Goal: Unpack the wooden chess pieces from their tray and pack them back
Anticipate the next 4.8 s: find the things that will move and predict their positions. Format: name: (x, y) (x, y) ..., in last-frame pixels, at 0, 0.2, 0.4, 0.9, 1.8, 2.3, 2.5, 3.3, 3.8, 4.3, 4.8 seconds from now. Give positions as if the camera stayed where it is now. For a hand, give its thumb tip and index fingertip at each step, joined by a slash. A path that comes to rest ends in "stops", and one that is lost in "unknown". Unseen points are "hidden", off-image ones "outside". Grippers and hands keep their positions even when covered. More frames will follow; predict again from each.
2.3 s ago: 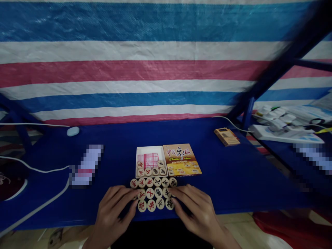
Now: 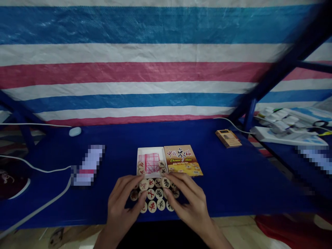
wooden chess piece with red soldier character: (144, 185) (148, 186) (148, 187) (150, 188) (150, 186) (151, 186) (151, 186) (130, 196) (133, 197) stops
wooden chess piece with black elephant character: (165, 183) (159, 185) (158, 187) (160, 186) (160, 187) (161, 184) (160, 184) (176, 192) (177, 196) stops
left hand: (141, 191)/(143, 179) (149, 191)/(148, 181) (150, 193)/(148, 182) (148, 194)/(149, 182) (151, 193)/(152, 180) (148, 191)/(152, 181) (148, 192)/(152, 180) (128, 200)/(131, 188) (129, 204)/(131, 190) stops
right hand: (168, 190)/(166, 176) (161, 193)/(160, 180) (160, 196)/(160, 183) (160, 194)/(161, 181) (159, 196)/(160, 182) (162, 191)/(161, 179) (162, 192)/(160, 180) (179, 199)/(177, 187) (181, 203)/(179, 192) (183, 205)/(179, 193) (186, 199)/(182, 192)

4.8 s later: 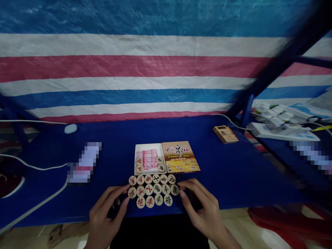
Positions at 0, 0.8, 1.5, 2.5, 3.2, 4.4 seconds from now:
wooden chess piece with red cannon character: (139, 161) (140, 160) (141, 160) (139, 191) (148, 198) (150, 204)
wooden chess piece with black character: (159, 160) (159, 159) (159, 159) (166, 192) (158, 198) (159, 202)
left hand: (125, 198)/(127, 188) (137, 161)/(140, 162) (140, 161)/(143, 155) (137, 194)/(138, 186) (143, 201)/(148, 192) (144, 207)/(149, 200)
right hand: (184, 194)/(180, 187) (160, 160)/(160, 163) (158, 160)/(158, 156) (167, 196)/(166, 185) (161, 203)/(158, 189) (164, 210)/(159, 197)

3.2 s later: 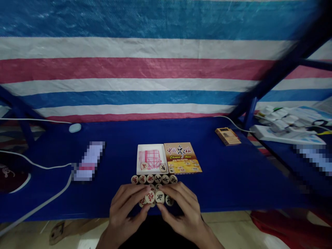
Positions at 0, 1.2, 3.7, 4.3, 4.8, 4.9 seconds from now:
left hand: (145, 200)/(150, 191) (146, 206)/(152, 199) (127, 189)/(128, 184) (140, 166)/(143, 167) (145, 165)/(145, 161) (145, 164)/(145, 161)
right hand: (163, 203)/(161, 189) (166, 209)/(162, 197) (178, 218)/(166, 214) (165, 167)/(167, 173) (163, 163)/(162, 160) (162, 163)/(162, 159)

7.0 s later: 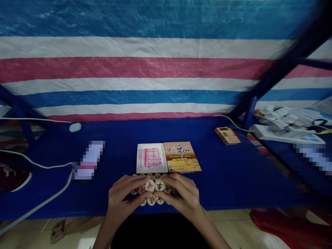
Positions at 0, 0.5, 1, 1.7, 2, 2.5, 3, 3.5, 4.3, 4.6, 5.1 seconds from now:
wooden chess piece with red soldier character: (150, 185) (137, 198) (141, 203) stops
wooden chess piece with black chariot character: (160, 185) (171, 198) stops
folded white chessboard sheet with red grid: (151, 157) (151, 157) (151, 157) (151, 157) (151, 157) (151, 157) (151, 157) (150, 150) (152, 156) (153, 153) (152, 150)
left hand: (147, 191)/(149, 181) (133, 202)/(134, 194) (135, 206)/(139, 199) (131, 209)/(136, 200) (122, 167)/(125, 176) (137, 144)/(136, 151) (138, 143)/(140, 145) (143, 148)/(142, 155) (141, 154)/(138, 162) (141, 153)/(141, 157) (141, 151)/(142, 140)
right hand: (159, 193)/(160, 182) (173, 205)/(171, 193) (177, 211)/(171, 196) (178, 212)/(173, 197) (172, 176)/(165, 169) (158, 151)/(155, 149) (159, 153)/(157, 153) (160, 152)/(160, 149) (163, 152)/(168, 158) (163, 153)/(165, 155) (163, 153)/(161, 150)

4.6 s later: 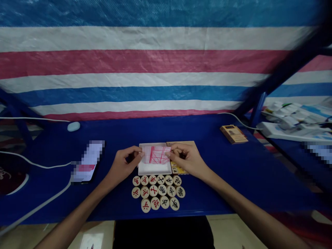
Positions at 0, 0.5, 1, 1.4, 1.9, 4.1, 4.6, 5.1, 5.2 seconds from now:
wooden chess piece with red soldier character: (136, 192) (136, 192) (136, 192) (136, 192) (136, 192) (136, 192) (136, 192) (137, 181) (146, 169)
wooden chess piece with black elephant character: (181, 192) (181, 192) (181, 192) (181, 192) (181, 192) (181, 192) (181, 192) (179, 178) (169, 164)
folded white chessboard sheet with red grid: (156, 154) (155, 151) (154, 149) (155, 147) (155, 149) (154, 155) stops
left hand: (143, 154)/(143, 158) (144, 152)/(144, 140) (147, 153)/(143, 137) (145, 153)/(142, 156) (136, 151)/(147, 154) (123, 181)/(125, 177) (132, 198)/(132, 188) (134, 185)/(135, 177) (143, 175)/(143, 167)
right hand: (167, 154)/(169, 156) (167, 154)/(165, 150) (166, 155)/(163, 146) (169, 152)/(168, 151) (174, 149)/(167, 150) (207, 193)/(205, 188) (186, 199)/(183, 186) (181, 183)/(181, 174) (173, 171)/(174, 163)

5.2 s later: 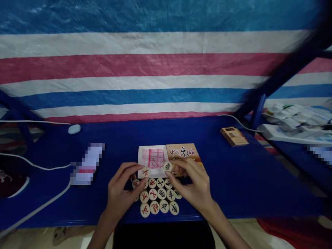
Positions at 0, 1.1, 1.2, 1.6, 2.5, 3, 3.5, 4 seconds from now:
wooden chess piece with black elephant character: (168, 167) (160, 169) (159, 170) (158, 172) (158, 172) (158, 172) hidden hidden
wooden chess piece with red horse character: (136, 184) (136, 184) (136, 184) (136, 184) (136, 184) (138, 174) (150, 179) (150, 177)
wooden chess piece with black cannon character: (177, 184) (177, 184) (177, 184) (177, 184) (177, 184) (172, 176) (160, 177) (159, 177)
left hand: (142, 178)/(142, 170) (145, 173)/(148, 165) (146, 174)/(148, 166) (142, 173)/(146, 170) (133, 188)/(132, 178) (135, 177)/(134, 171) (146, 183)/(148, 174) (146, 182)/(149, 172)
right hand: (172, 174)/(173, 166) (164, 175)/(161, 166) (164, 175)/(161, 166) (168, 173)/(161, 168) (181, 191)/(181, 182) (175, 182)/(173, 173) (164, 184)/(162, 175) (163, 184)/(161, 174)

